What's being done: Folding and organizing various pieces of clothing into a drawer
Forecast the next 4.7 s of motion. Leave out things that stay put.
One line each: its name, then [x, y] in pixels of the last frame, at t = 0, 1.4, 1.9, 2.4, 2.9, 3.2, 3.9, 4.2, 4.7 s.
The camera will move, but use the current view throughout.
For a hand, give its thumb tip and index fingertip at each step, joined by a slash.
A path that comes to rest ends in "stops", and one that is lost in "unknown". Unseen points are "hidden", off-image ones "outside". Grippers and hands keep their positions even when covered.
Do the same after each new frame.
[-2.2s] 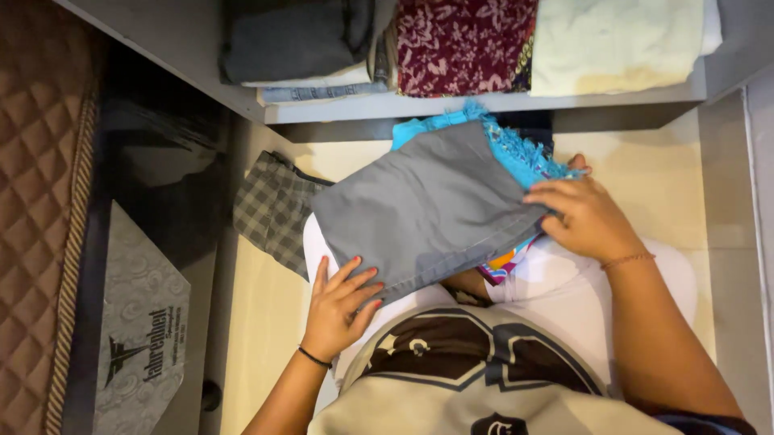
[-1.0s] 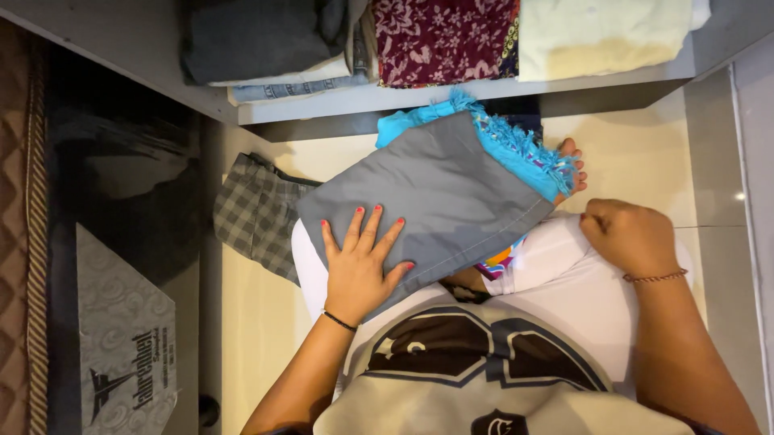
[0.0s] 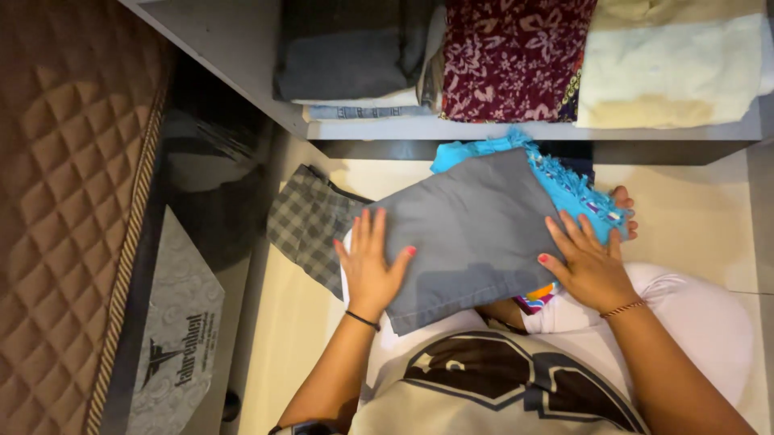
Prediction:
gray folded trousers: [460, 236] [501, 239] [490, 240] [580, 161] [524, 222] [519, 221] [517, 218] [524, 214] [536, 215]
left hand: [413, 250]/[380, 210] [455, 188]/[433, 174] [437, 190]/[439, 189] [472, 97]/[478, 85] [452, 223]/[446, 229] [447, 224]/[444, 213] [504, 217]/[502, 188] stops
right hand: [542, 262]/[549, 220] [509, 323]/[504, 318] [501, 293]/[490, 316] [659, 238]/[656, 243] [567, 282]/[562, 277] [571, 288]/[562, 279] [492, 227]/[510, 189] [500, 224]/[522, 187] [606, 244]/[621, 204]

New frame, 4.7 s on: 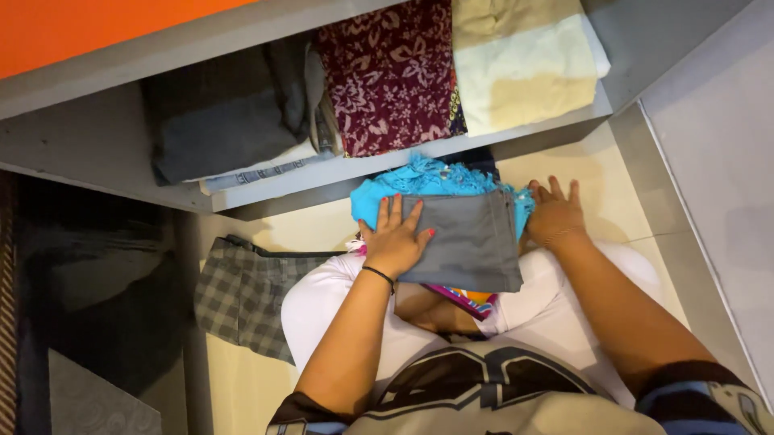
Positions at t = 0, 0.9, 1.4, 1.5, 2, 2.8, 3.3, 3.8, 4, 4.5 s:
left hand: [432, 233]/[419, 203] [432, 230]/[418, 200] [431, 230]/[419, 200] [431, 231]/[419, 201] [431, 229]/[418, 200] [414, 228]/[402, 196] stops
right hand: [526, 231]/[528, 191] [515, 244]/[519, 215] [515, 240]/[517, 221] [515, 238]/[515, 220] [517, 244]/[517, 219] [527, 266]/[529, 242] [524, 283]/[526, 258] [501, 261]/[504, 236] [495, 256]/[498, 231] [502, 257]/[507, 233]

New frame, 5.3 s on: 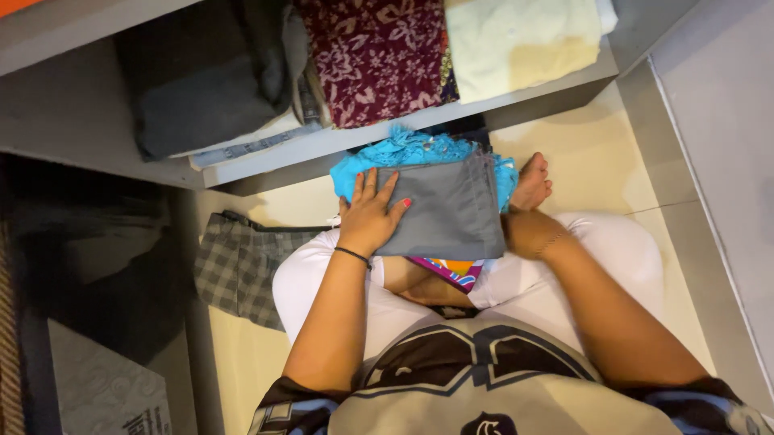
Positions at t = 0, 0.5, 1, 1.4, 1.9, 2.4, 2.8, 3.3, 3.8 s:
gray folded trousers: [438, 210] [417, 215] [430, 197] [407, 163] [405, 208] [409, 181] [420, 184] [404, 172] [448, 162]
left hand: [409, 205]/[394, 175] [405, 207]/[390, 178] [363, 174]/[359, 159] [371, 192]/[409, 165] [307, 183]/[387, 153] [378, 180]/[381, 162] [404, 196]/[389, 161] [392, 186]/[366, 155] [375, 174]/[373, 150]
right hand: [501, 213]/[505, 189] [414, 261]/[406, 202] [478, 195]/[469, 191] [428, 221]/[412, 179] [482, 186]/[514, 175] [473, 195]/[469, 156] [466, 195]/[464, 152] [423, 252]/[416, 177] [502, 167]/[491, 152]

